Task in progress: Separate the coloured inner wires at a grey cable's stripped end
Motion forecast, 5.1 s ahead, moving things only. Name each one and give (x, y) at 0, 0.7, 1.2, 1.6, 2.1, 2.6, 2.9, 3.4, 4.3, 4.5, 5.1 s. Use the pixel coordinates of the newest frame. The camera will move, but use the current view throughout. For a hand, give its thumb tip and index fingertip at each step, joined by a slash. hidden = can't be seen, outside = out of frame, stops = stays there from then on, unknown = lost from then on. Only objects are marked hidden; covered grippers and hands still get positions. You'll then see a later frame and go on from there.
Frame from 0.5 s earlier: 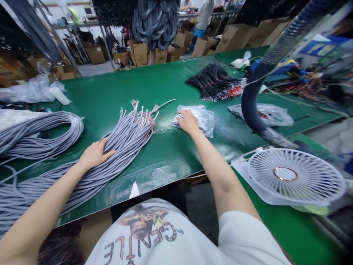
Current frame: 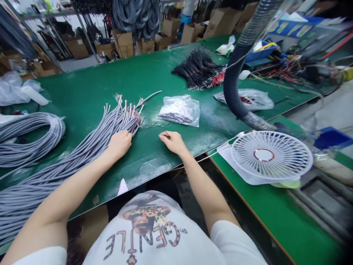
grey cable with stripped end: (124, 138) (151, 148) (148, 148) (153, 147) (148, 142) (148, 143) (143, 139) (154, 151) (146, 166) (144, 152) (137, 149)
grey cable with stripped end: hidden hidden hidden hidden hidden hidden hidden hidden (126, 143) (122, 145) (121, 149)
thin black sleeve: (167, 135) (181, 133) (194, 132) (178, 139) (181, 145) (179, 149) (198, 144) (175, 143) hidden hidden (160, 141)
left hand: (131, 140)/(131, 140) (155, 148)/(157, 150) (153, 145)/(154, 149) (158, 147)/(154, 150) (156, 137)/(153, 141) (158, 140)/(154, 142) (153, 133)/(146, 140) (163, 151)/(162, 148) (128, 144)/(128, 143) (129, 144)/(131, 146) (130, 147)/(131, 150)
right hand: (160, 136)/(159, 138) (165, 135)/(160, 135) (180, 126)/(176, 126) (158, 135)/(158, 140) (164, 145)/(160, 146) (167, 146)/(164, 148) (186, 135)/(183, 138) (164, 140)/(163, 142) (147, 163)/(153, 165) (149, 149)/(149, 151) (140, 142)/(145, 141)

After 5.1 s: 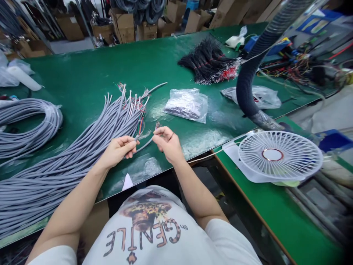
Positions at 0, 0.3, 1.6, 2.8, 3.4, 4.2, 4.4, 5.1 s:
grey cable with stripped end: (146, 145) (153, 135) stops
grey cable with stripped end: (128, 144) (129, 144) (130, 145) (135, 146) (146, 140) stops
thin black sleeve: (171, 137) (162, 143) (169, 146) (164, 143) (178, 139) (156, 140) stops
left hand: (138, 142)/(138, 146) (139, 142)/(137, 146) (139, 143)/(139, 146) (143, 146)/(147, 142) (156, 140)/(156, 142) (153, 136)/(151, 136) stops
right hand: (150, 137)/(154, 136) (138, 146)/(144, 147) (150, 148)/(155, 153) (146, 147)/(149, 152) (179, 141)/(175, 145) (162, 150)/(155, 140) stops

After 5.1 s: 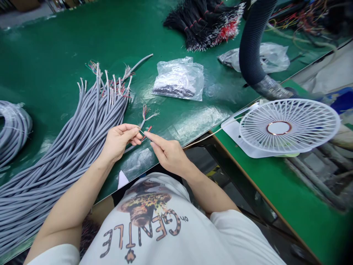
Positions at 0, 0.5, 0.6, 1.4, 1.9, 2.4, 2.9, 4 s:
grey cable with stripped end: (141, 127) (141, 127) (141, 127) (141, 127) (141, 127) (141, 127) (141, 127) (139, 152)
grey cable with stripped end: (131, 135) (131, 135) (131, 135) (131, 136) (133, 139) (135, 139) (138, 146) (135, 155)
thin black sleeve: (143, 133) (143, 133) (142, 133) (142, 133) (164, 105) (151, 138) (151, 148) hidden
left hand: (141, 130)/(140, 130) (141, 129)/(140, 130) (140, 129)/(139, 129) (141, 130)/(140, 129) (144, 132)/(142, 133) (147, 137)/(145, 138) (149, 145)/(148, 145) (128, 163)/(129, 158)
right hand: (153, 145)/(144, 133) (153, 143)/(143, 132) (153, 145)/(143, 133) (152, 144)/(143, 133) (166, 120)/(158, 112) (145, 136)/(141, 136) (151, 144)/(149, 145) (147, 151)/(144, 146)

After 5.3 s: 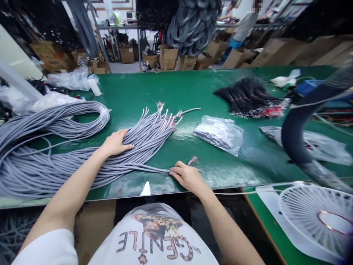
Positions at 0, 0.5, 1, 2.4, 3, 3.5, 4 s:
bundle of grey cables: (80, 160) (93, 153) (96, 151) (89, 158) (102, 158) (105, 157) (100, 156)
grey cable with stripped end: (163, 171) (162, 171) (162, 171) (168, 169) (172, 161) stops
grey cable with stripped end: (161, 173) (158, 173) (157, 173) (166, 172) (170, 164) stops
thin black sleeve: hidden hidden hidden (181, 171) (195, 160) (187, 156) (183, 150)
left hand: (133, 145)/(129, 130) (132, 129)/(126, 118) (153, 134)/(152, 133) (131, 138)/(131, 128) (111, 125)/(101, 119) (109, 122)/(100, 116) (109, 125)/(105, 120)
right hand: (171, 172)/(170, 171) (172, 174)/(171, 173) (173, 175)/(171, 174) (176, 171)/(172, 166) (186, 160)/(182, 156) (177, 156)/(176, 152) (174, 151)/(174, 147)

